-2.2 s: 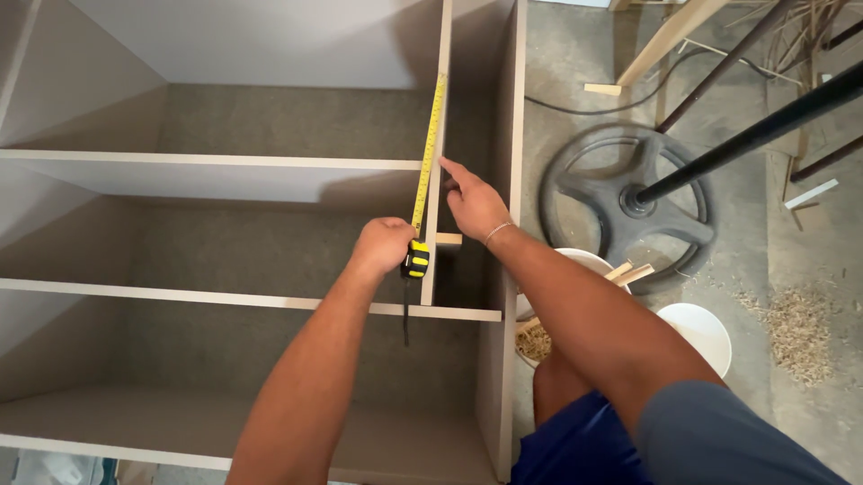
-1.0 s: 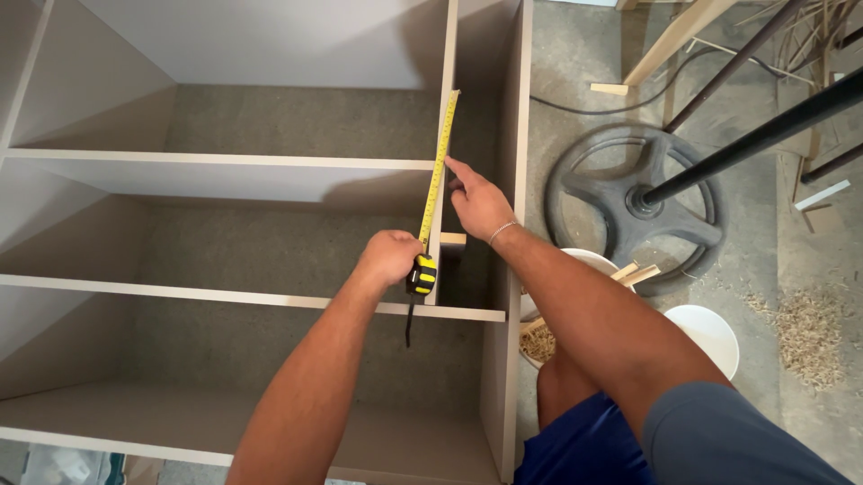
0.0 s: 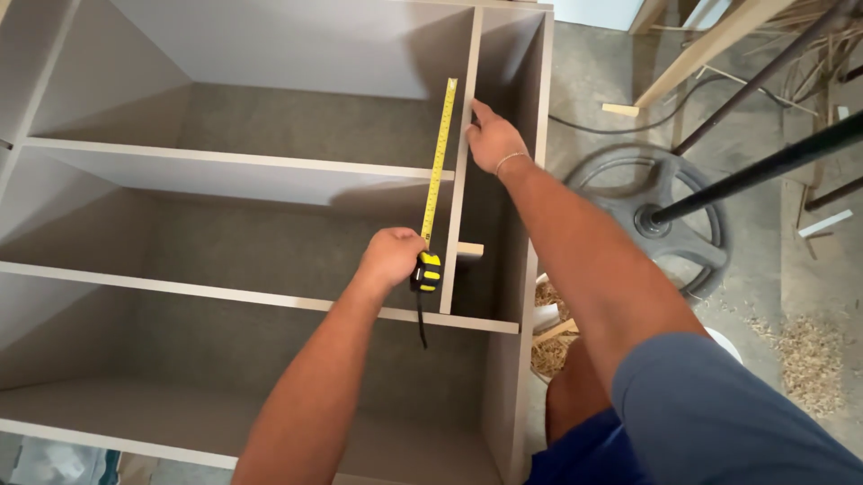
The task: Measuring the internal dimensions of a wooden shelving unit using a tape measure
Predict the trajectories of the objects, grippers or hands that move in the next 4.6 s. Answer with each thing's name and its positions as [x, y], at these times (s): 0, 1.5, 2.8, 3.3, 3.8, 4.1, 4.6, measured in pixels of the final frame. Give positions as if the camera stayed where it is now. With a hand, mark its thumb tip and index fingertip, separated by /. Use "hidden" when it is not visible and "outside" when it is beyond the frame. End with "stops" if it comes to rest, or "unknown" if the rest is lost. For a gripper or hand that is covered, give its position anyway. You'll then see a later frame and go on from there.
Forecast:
yellow and black tape measure: [426, 271] [453, 227] [460, 212] stops
left hand: [427, 247]/[427, 252] [450, 199]/[449, 207] [457, 188]/[456, 192] stops
right hand: [470, 127]/[474, 104] [483, 132]/[473, 106] stops

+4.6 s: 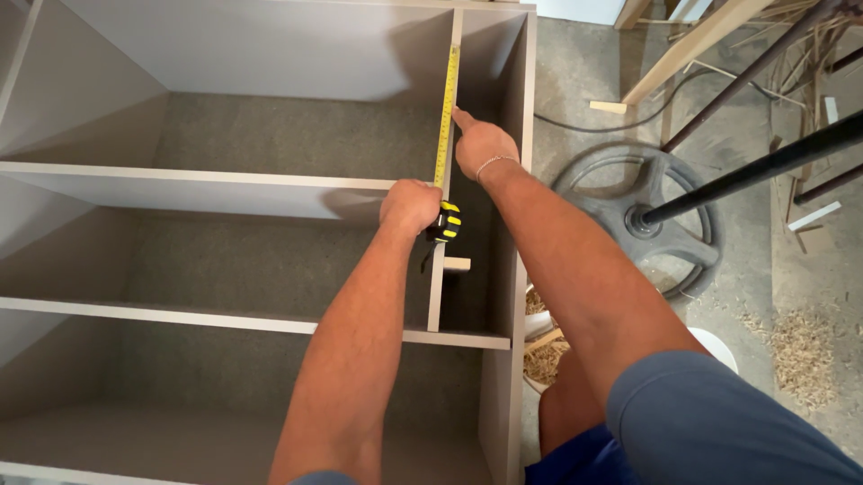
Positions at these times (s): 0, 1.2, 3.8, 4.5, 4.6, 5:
yellow and black tape measure: [445, 221] outside outside outside outside outside
left hand: [437, 194]/[437, 198] outside/[363, 484] outside outside outside outside
right hand: [468, 141]/[455, 111] [466, 145]/[468, 112] [319, 392]/[315, 384] outside outside outside

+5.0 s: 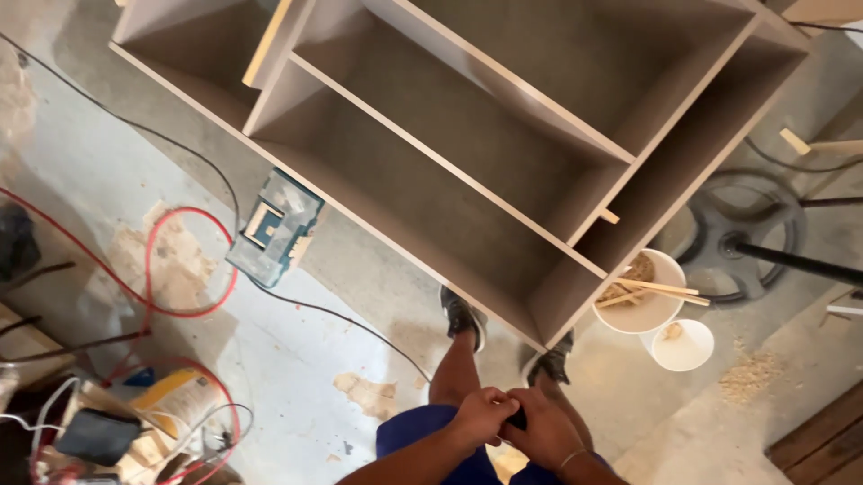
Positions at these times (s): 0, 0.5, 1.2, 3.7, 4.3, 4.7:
yellow and black tape measure: [515, 415] [589, 437] [609, 298] [602, 300] [602, 302] [602, 309]
left hand: [516, 405]/[513, 409] [594, 443]/[592, 422] [500, 423]/[487, 416] [473, 459]/[461, 458] [485, 418]/[475, 416] [484, 418]/[473, 419]
right hand: [501, 429]/[505, 399] [584, 403]/[558, 410] [602, 298]/[612, 286] [588, 300]/[607, 288] [593, 301]/[602, 288] [595, 306]/[610, 295]

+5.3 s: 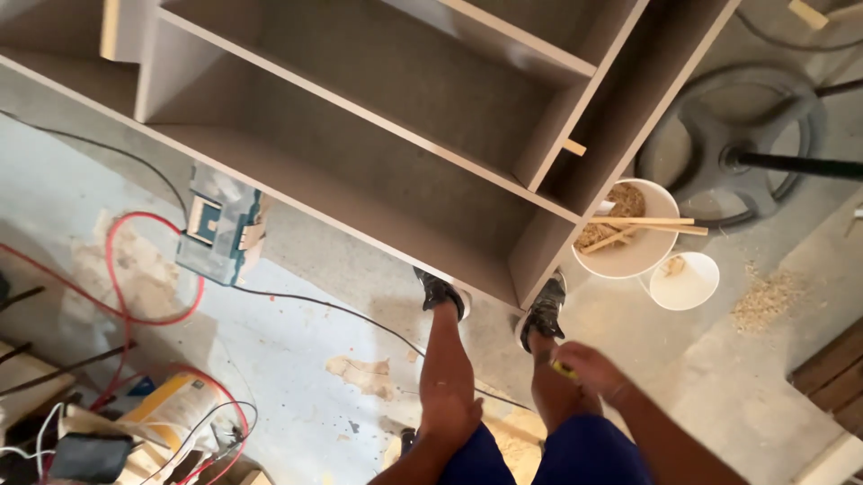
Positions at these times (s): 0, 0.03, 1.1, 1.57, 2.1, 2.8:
yellow and black tape measure: [564, 368] [561, 373] [312, 404] [344, 381] [119, 288] outside
left hand: [486, 397]/[475, 386] [491, 398]/[479, 388] [274, 371]/[264, 374] [271, 322]/[267, 329] [133, 253]/[139, 256] outside
right hand: [557, 357]/[554, 363] [552, 360]/[548, 365] [296, 390]/[302, 393] [322, 346]/[329, 361] [82, 272]/[110, 272] outside

